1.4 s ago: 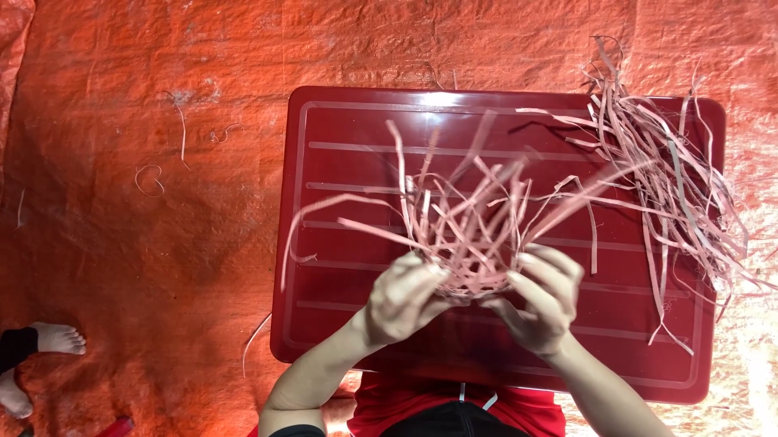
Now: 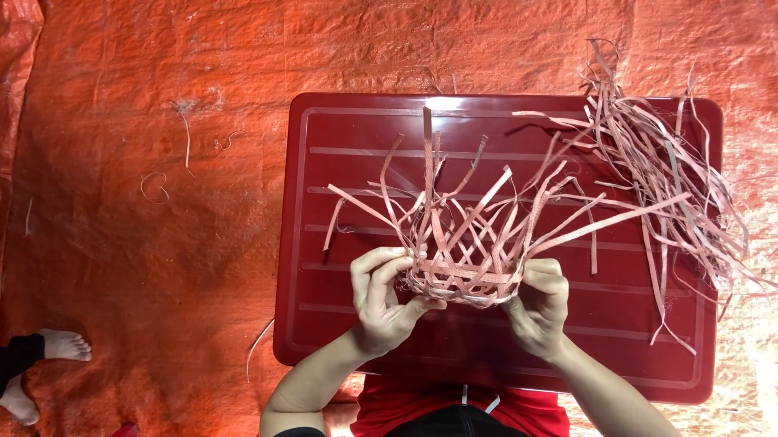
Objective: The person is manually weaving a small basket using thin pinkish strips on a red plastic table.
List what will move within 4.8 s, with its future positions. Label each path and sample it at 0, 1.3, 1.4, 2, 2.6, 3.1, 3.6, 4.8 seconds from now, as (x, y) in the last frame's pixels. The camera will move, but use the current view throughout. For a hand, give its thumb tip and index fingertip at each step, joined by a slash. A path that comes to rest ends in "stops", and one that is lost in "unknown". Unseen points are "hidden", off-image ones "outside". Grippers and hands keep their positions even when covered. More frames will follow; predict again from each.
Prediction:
small pink woven basket: (462, 261) (435, 238) (417, 229) (432, 224) (455, 241) (457, 246) (474, 269) (481, 272)
thin pink strip: (569, 198) (565, 198) (561, 203) (541, 271) (525, 337) (555, 265) (552, 265) (555, 253)
left hand: (439, 300)/(404, 260) (433, 285)/(413, 271) (416, 275)/(390, 262) (437, 271)/(414, 250) (457, 284)/(441, 259) (453, 292)/(444, 271) (457, 301)/(460, 295) (471, 317)/(465, 298)
right hand: (506, 293)/(524, 275) (534, 208)/(535, 204) (526, 216)/(521, 213) (472, 309)/(467, 315) (505, 345)/(500, 323) (553, 274)/(542, 260) (535, 273)/(524, 271) (554, 259)/(542, 262)

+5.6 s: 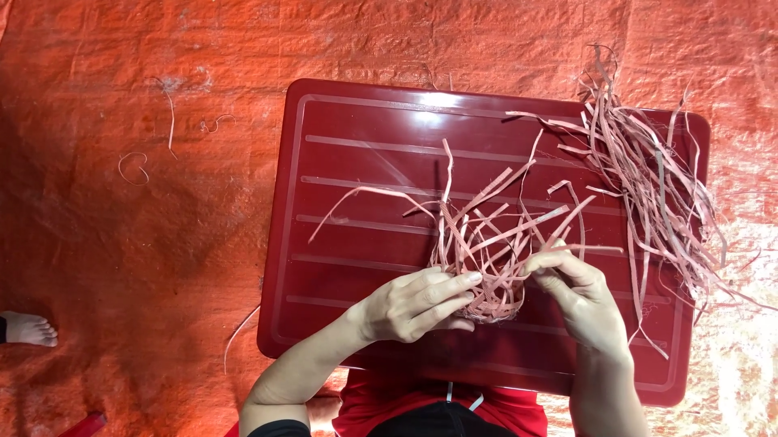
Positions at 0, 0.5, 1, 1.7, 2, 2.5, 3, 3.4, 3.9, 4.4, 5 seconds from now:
small pink woven basket: (486, 277) (486, 278) (482, 270) (473, 264) (472, 262) (465, 259) (463, 260) (462, 259) (462, 257) (465, 255) (457, 252)
thin pink strip: (553, 251) (554, 259) (546, 257) (543, 250) (546, 250) (547, 261) (547, 255) (543, 255) (536, 237) (545, 249) (534, 244)
left hand: (476, 320)/(472, 296) (478, 325)/(476, 298) (466, 297)/(469, 293) (462, 291)/(466, 283) (465, 300)/(473, 290) (469, 290)/(477, 289) (467, 293)/(477, 288) (461, 291)/(475, 284) (469, 301)/(477, 281) (461, 287)/(481, 285) (454, 275)/(483, 277)
right hand: (530, 266)/(521, 269) (529, 267)/(520, 266) (537, 283)/(518, 272) (521, 278)/(506, 269) (503, 285)/(497, 274) (492, 280)/(492, 286) (490, 279)/(492, 282) (490, 274)/(492, 277) (489, 268)/(530, 252) (490, 283)/(509, 270) (494, 280)/(496, 265)

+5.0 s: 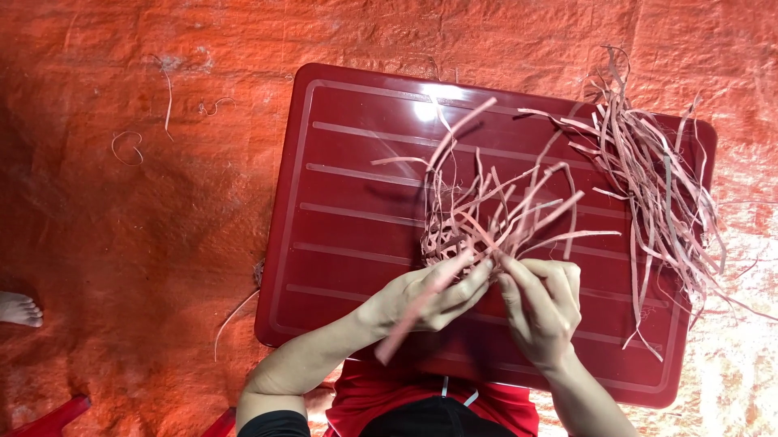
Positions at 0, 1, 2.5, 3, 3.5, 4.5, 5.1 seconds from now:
left hand: (464, 268)/(493, 271) (478, 298)/(493, 290) (482, 291)/(487, 282) (480, 295)/(493, 298) (477, 288)/(488, 292) (479, 296)/(487, 297) (469, 288)/(481, 293)
right hand: (504, 274)/(507, 260) (517, 292)/(507, 295) (504, 295)/(505, 285) (495, 294)/(505, 287) (497, 291)/(503, 280) (487, 288)/(495, 281) (484, 291)/(492, 283)

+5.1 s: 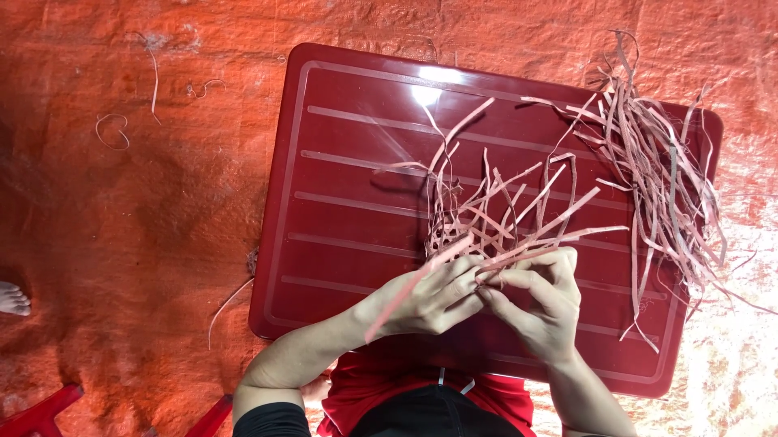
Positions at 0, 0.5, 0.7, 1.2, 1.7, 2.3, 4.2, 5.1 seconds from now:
left hand: (470, 285)/(482, 290) (475, 294)/(485, 295) (480, 307)/(495, 302) (470, 285)/(470, 281) (457, 289)/(469, 251) (465, 284)/(479, 286) (474, 304)/(494, 297) (481, 291)/(485, 245)
right hand: (485, 287)/(493, 279) (484, 286)/(496, 282) (482, 288)/(498, 286) (474, 297)/(487, 292) (471, 302)/(479, 291) (474, 285)/(487, 281) (499, 273)/(508, 274) (529, 254)/(534, 238)

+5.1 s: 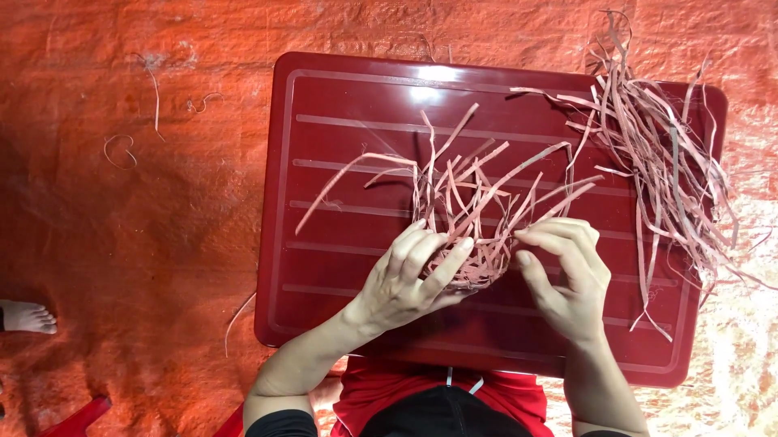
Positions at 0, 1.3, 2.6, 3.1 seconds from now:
left hand: (472, 292)/(472, 246) (474, 273)/(490, 264) (475, 283)/(496, 274) (466, 277)/(476, 256)
right hand: (518, 251)/(522, 235) (500, 253)/(494, 247) (521, 257)/(525, 258) (501, 260)/(503, 253)

